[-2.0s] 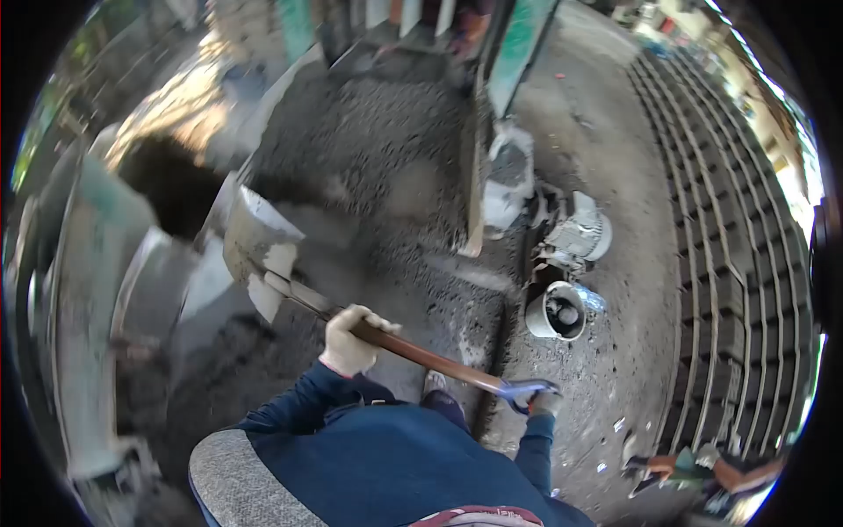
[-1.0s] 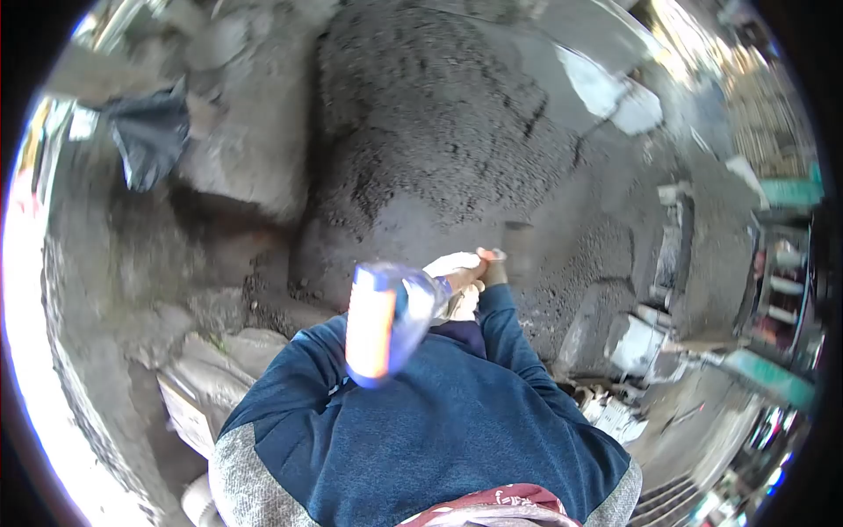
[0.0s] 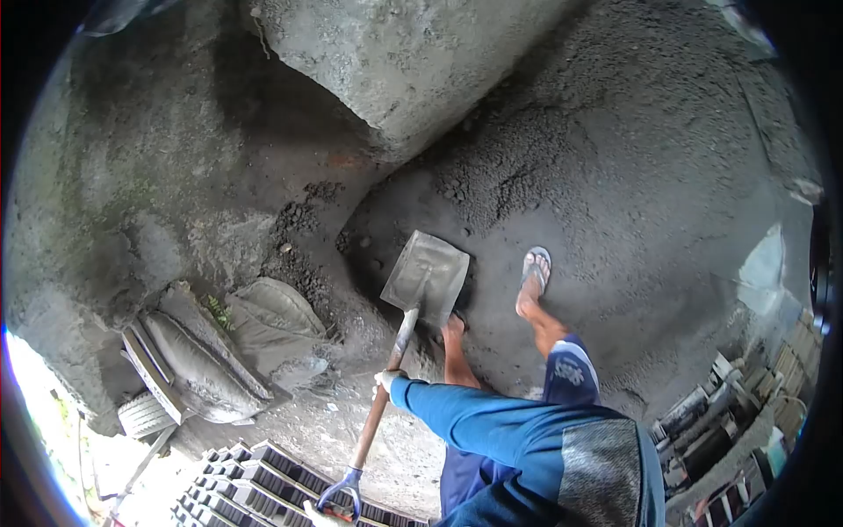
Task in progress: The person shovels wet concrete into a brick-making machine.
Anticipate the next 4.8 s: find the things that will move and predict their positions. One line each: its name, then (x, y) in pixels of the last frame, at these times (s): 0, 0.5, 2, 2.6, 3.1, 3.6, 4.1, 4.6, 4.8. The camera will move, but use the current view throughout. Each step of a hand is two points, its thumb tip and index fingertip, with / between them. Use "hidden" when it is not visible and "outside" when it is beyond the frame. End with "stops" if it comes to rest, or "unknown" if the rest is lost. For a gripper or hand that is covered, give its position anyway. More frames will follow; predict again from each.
shovel with wooden shaft and blue handle: (391, 373) (472, 272) (483, 307) (411, 256) (530, 338) (772, 438) (723, 516) (689, 437) (609, 390)
left hand: (301, 499)/(317, 490) (327, 380)/(339, 383) (304, 405)/(319, 417) (302, 346)/(314, 361) (335, 386)/(346, 408) (792, 392)/(769, 409) (699, 510)/(711, 511) (597, 420)/(576, 449) (451, 417)/(451, 435)
right hand: (378, 371)/(379, 375) (459, 257)/(458, 260) (453, 288)/(455, 290) (413, 226)/(416, 230) (512, 314)/(515, 318) (782, 417)/(777, 422) (729, 502)/(726, 500) (700, 405)/(694, 409) (607, 360)/(605, 360)

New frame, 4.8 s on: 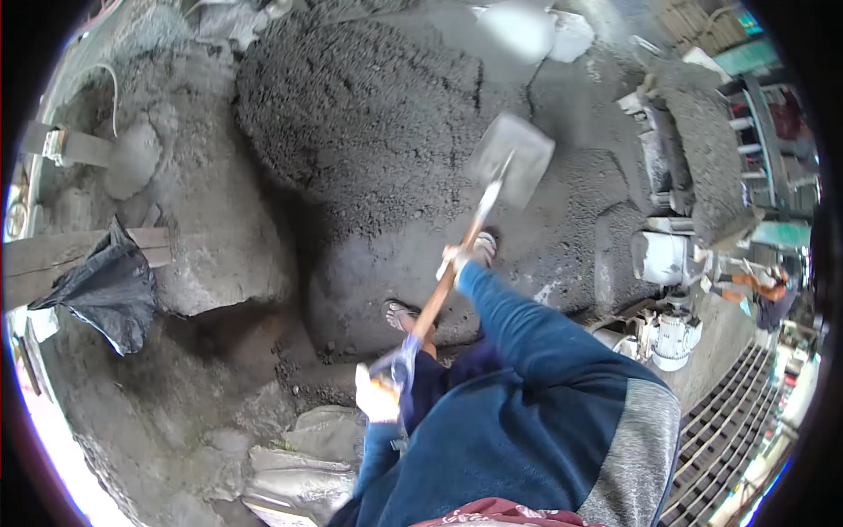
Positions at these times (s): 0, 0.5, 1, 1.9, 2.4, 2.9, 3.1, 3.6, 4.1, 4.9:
shovel with wooden shaft and blue handle: (457, 263) (435, 264) (471, 270) (738, 151) (621, 178) (601, 226) (579, 229) (594, 261) (595, 290) (565, 298)
left hand: (363, 373)/(373, 382) (399, 363)/(399, 366) (405, 365)/(420, 365) (682, 186)/(684, 168) (373, 222)/(369, 214) (635, 308)/(655, 270) (744, 335)/(754, 279) unknown
right hand: (445, 251)/(446, 252) (422, 278)/(425, 279) (459, 257)/(462, 260) (731, 135)/(727, 141) (613, 165)/(611, 162) (564, 195)/(559, 200) (589, 212)/(583, 219) (600, 246)/(595, 252) (586, 283)/(581, 287) (564, 291)/(561, 297)

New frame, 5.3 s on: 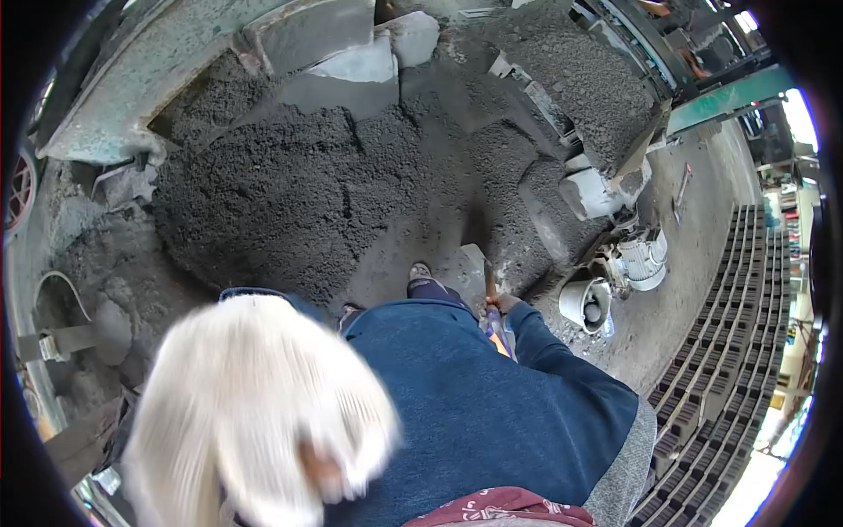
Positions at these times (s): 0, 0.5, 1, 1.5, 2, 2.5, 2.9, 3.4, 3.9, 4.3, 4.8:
shovel with wooden shaft and blue handle: (493, 298) (500, 283) (511, 120) (516, 144) (499, 232) (413, 240) (392, 306) (461, 264) (585, 168) (599, 117) (581, 198)
left hand: (307, 422)/(395, 351) (296, 336)/(301, 341) (347, 193)/(349, 199) (341, 249)/(345, 257) (331, 194)/(333, 203) (390, 169)/(391, 190) (378, 230)/(374, 248) (508, 256)/(501, 266) (605, 153)/(600, 154) (617, 101)/(613, 103) (618, 192)/(612, 193)
right hand: (485, 299)/(485, 303) (490, 307)/(494, 306) (509, 120)/(510, 123) (514, 152)/(518, 152) (498, 262)/(502, 252) (465, 336)/(493, 315) (456, 420)/(477, 421) (397, 416)/(401, 411) (522, 358)/(519, 354) (576, 229)/(573, 234) (465, 392)/(456, 389)

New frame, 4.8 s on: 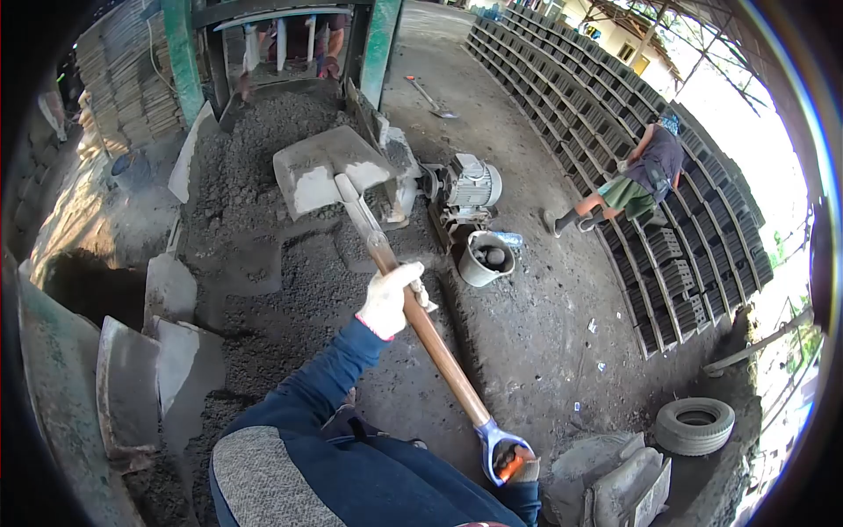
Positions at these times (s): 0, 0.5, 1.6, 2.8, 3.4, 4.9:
shovel with wooden shaft and blue handle: (399, 287) (419, 319) (399, 273) (436, 268) (313, 188) (419, 268)
left hand: (415, 266)/(414, 273) (433, 297)/(428, 301) (400, 243)/(406, 255) (385, 248)/(442, 254) (288, 164)/(304, 170) (420, 277)/(416, 280)
right hand: (518, 447)/(512, 453) (521, 463)/(515, 465) (517, 417)/(514, 416) (776, 234)/(780, 230) (515, 206)/(534, 206) (449, 299)/(447, 304)

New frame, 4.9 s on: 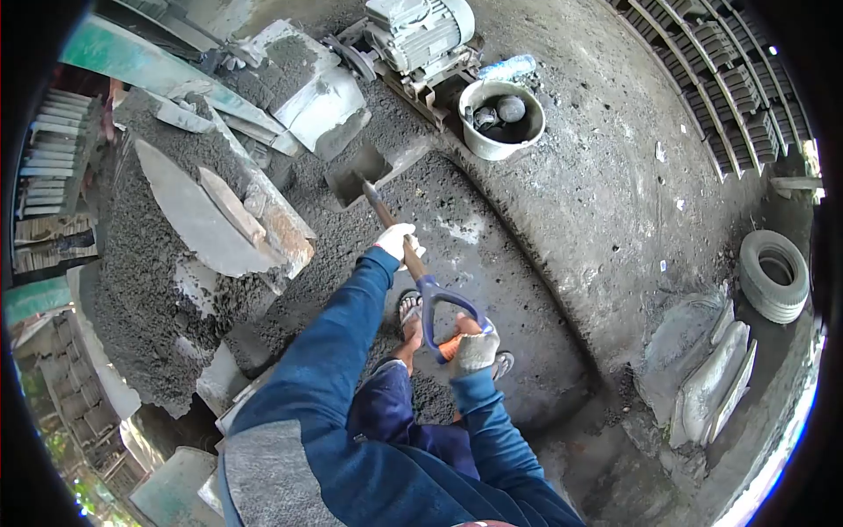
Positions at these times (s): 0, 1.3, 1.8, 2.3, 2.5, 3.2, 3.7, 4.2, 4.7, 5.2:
shovel with wooden shaft and blue handle: (402, 246) (433, 303) (418, 317) (440, 360) (390, 328) (407, 339) (480, 412) (482, 421) (463, 376) (337, 310)
left hand: (414, 228)/(411, 237) (447, 294)/(445, 303) (427, 306)/(427, 311) (474, 382)/(482, 393) (412, 336)/(426, 352) (410, 328)/(414, 335) (500, 412)/(499, 414) (516, 438)/(517, 442) (478, 371)/(481, 377) (356, 383)/(364, 382)
right hand: (467, 322)/(465, 329) (519, 389)/(525, 380) (482, 397)/(483, 394) (499, 414)/(500, 413) (437, 370)/(439, 370) (468, 404)/(470, 400) (553, 476)/(552, 477) (589, 454)/(586, 455) (533, 442)/(537, 442) (382, 347)/(384, 348)

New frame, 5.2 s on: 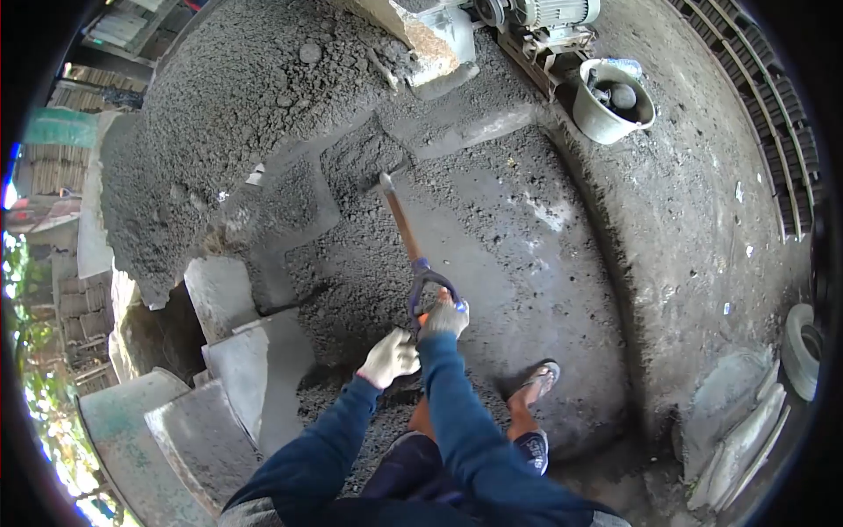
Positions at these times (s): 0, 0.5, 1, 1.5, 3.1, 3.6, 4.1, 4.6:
shovel with wooden shaft and blue handle: (407, 237) (443, 282) (520, 408) (464, 447) (411, 270) (487, 398) (488, 397) (481, 473)
left hand: (399, 339)/(409, 342) (431, 337)/(438, 350) (531, 396)/(529, 398) (519, 479)/(516, 485) (418, 327)/(419, 342) (503, 392)/(502, 394) (546, 450)/(545, 452) (463, 436)/(471, 445)
right hand: (450, 299)/(451, 302) (496, 375)/(500, 372) (577, 501)/(581, 499) (598, 505)/(595, 499) (455, 365)/(457, 361) (544, 489)/(546, 489) (604, 459)/(603, 453) (633, 448)/(640, 440)

